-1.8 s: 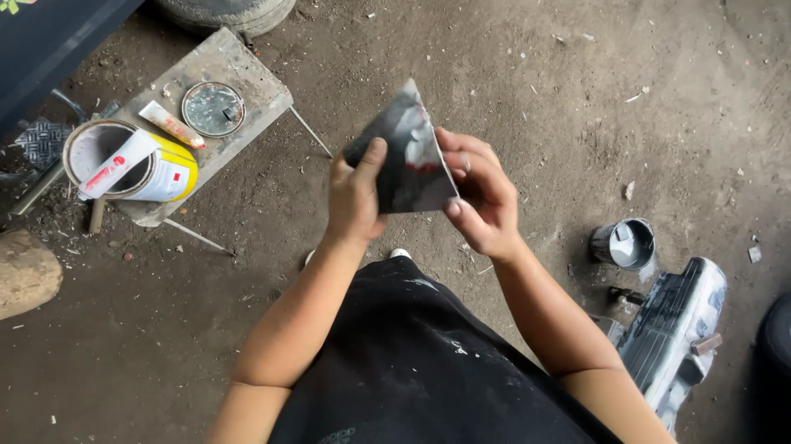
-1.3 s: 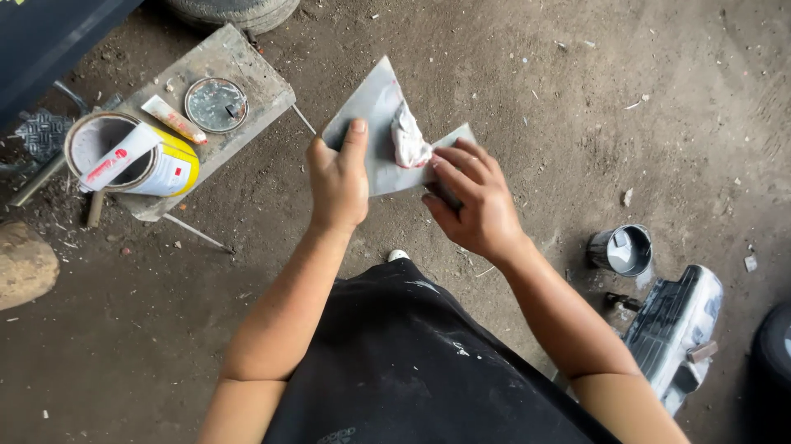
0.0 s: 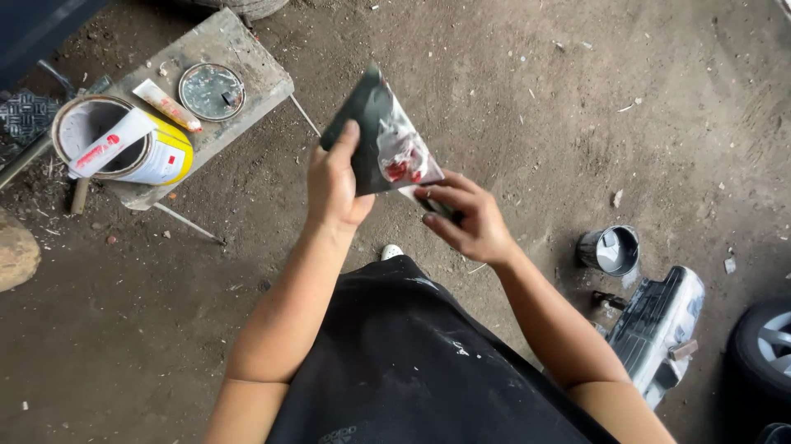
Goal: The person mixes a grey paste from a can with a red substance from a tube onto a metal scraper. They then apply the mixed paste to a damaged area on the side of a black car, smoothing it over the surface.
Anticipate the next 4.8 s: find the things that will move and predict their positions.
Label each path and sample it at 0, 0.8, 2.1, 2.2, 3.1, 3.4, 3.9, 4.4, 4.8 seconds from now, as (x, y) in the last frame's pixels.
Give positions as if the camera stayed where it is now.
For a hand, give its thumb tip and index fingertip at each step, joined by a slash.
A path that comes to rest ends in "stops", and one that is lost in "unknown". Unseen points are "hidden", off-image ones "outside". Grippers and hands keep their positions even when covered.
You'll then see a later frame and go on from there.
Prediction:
wide metal scraper with paste: (379, 139) (385, 150) (373, 132) (385, 136) (430, 145) (469, 152) (496, 169) (491, 100) outside
small metal scraper: (428, 200) (448, 188) (461, 170) (472, 146) (495, 154) (526, 168) (567, 187) (581, 118) outside
left hand: (352, 128)/(369, 114) (361, 136)/(374, 121) (341, 117)/(357, 106) (357, 122)/(361, 146) (418, 140)/(421, 139) (461, 155)/(463, 152) (481, 152)/(493, 139) (476, 75)/(491, 67) outside
right hand: (428, 222)/(420, 192) (451, 215)/(444, 176) (459, 201)/(459, 174) (462, 182)/(471, 152) (476, 206)/(465, 182) (525, 205)/(525, 172) (557, 230)/(559, 204) (559, 160)/(563, 136) (527, 8)/outside

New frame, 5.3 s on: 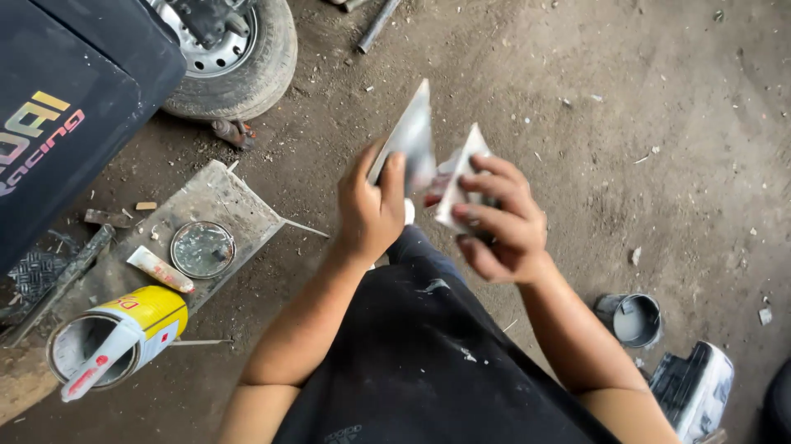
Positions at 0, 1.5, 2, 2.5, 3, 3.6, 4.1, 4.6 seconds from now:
wide metal scraper with paste: (409, 142) outside outside outside outside outside outside outside
small metal scraper: (465, 181) outside outside outside outside outside outside outside
left hand: (393, 158)/(393, 138) outside outside outside outside outside outside outside
right hand: (464, 234)/(461, 205) outside outside outside outside outside outside outside

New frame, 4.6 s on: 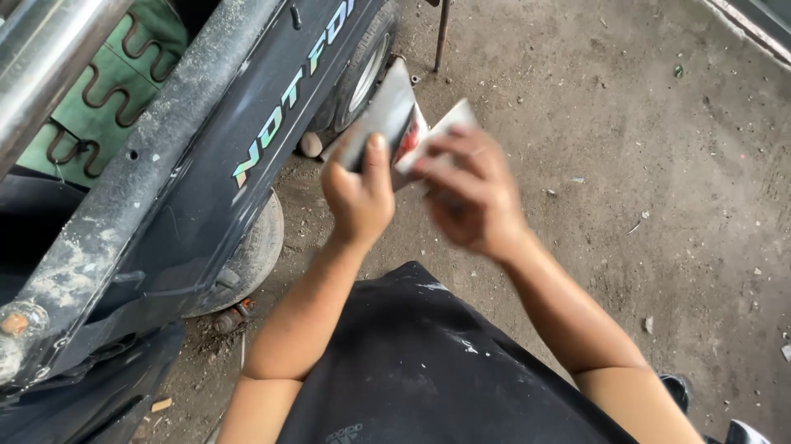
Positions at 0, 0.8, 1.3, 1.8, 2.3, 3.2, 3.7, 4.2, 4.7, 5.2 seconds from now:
wide metal scraper with paste: (388, 126) (403, 141) (393, 141) (373, 157) (386, 157) (439, 228) (503, 236) (456, 229) (441, 239) (412, 240)
small metal scraper: (441, 139) (471, 127) (423, 181) (449, 158) (447, 156) (509, 243) (524, 239) (510, 254) (505, 259) (464, 241)
left hand: (369, 136)/(377, 126) (381, 153)/(388, 136) (382, 162)/(383, 137) (343, 145)/(351, 131) (369, 158)/(370, 143) (417, 219)/(425, 193) (497, 250)/(496, 230) (451, 250)/(445, 230) (419, 241)/(422, 216) (406, 257)/(406, 247)
right hand: (435, 197)/(422, 165) (465, 170)/(464, 129) (426, 232)/(405, 206) (453, 195)/(441, 162) (436, 215)/(421, 188) (515, 269)/(498, 243) (518, 287)/(509, 267) (522, 296)/(509, 284) (517, 278)/(501, 250) (472, 291)/(455, 273)

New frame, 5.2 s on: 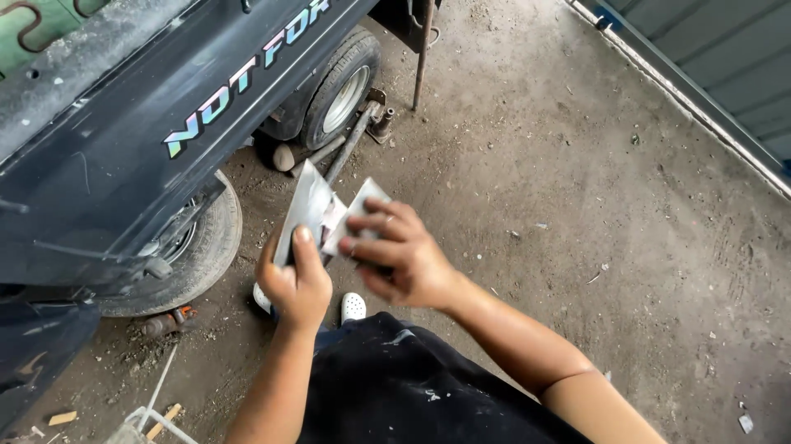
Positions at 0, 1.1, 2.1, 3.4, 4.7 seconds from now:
wide metal scraper with paste: (309, 213) outside outside outside hidden
small metal scraper: (358, 218) outside outside outside hidden
left hand: (297, 227)/(305, 222) outside outside outside unknown
right hand: (365, 273)/(343, 247) outside outside outside unknown

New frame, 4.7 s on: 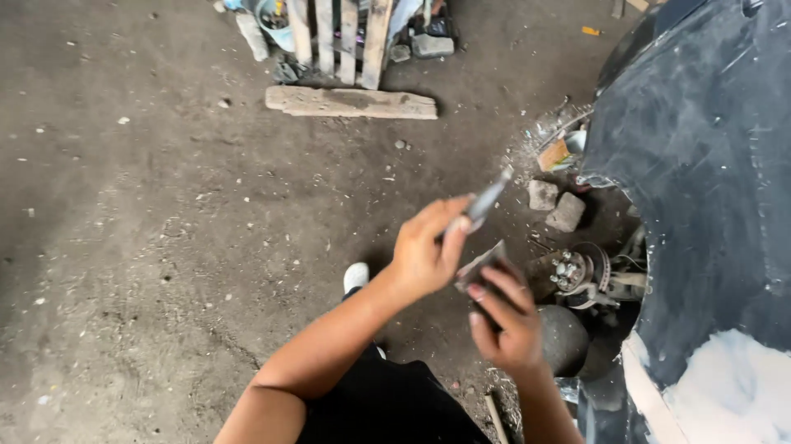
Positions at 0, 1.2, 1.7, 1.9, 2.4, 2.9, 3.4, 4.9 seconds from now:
wide metal scraper with paste: (482, 206) (482, 10) outside outside outside outside outside outside
small metal scraper: (483, 270) (536, 32) outside outside outside outside outside outside
left hand: (471, 227)/(478, 208) outside outside outside outside outside outside outside
right hand: (476, 309)/(474, 286) (531, 49)/(535, 25) outside outside outside outside outside outside

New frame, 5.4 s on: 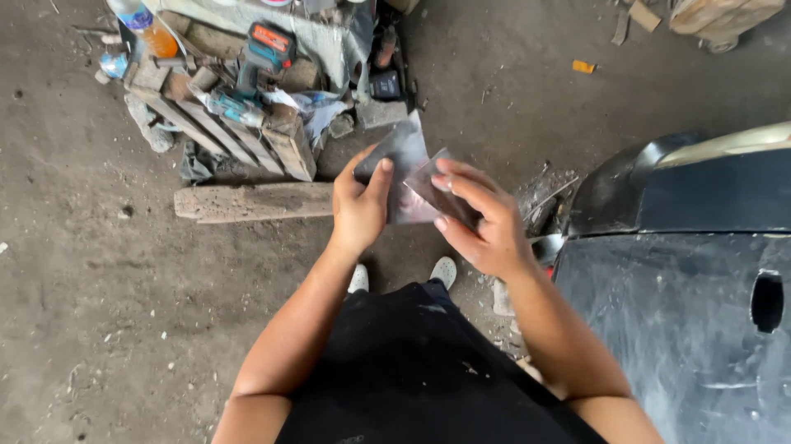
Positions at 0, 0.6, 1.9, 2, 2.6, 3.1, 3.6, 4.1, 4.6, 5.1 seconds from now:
wide metal scraper with paste: (402, 170) (434, 173) outside outside outside outside outside outside outside outside
small metal scraper: (439, 189) (468, 167) outside outside outside outside outside outside outside outside
left hand: (388, 163)/(386, 149) (425, 184)/(425, 159) (596, 431)/(598, 417) outside outside outside outside outside outside outside
right hand: (436, 224)/(433, 192) (458, 206)/(461, 172) outside outside outside outside outside outside outside outside

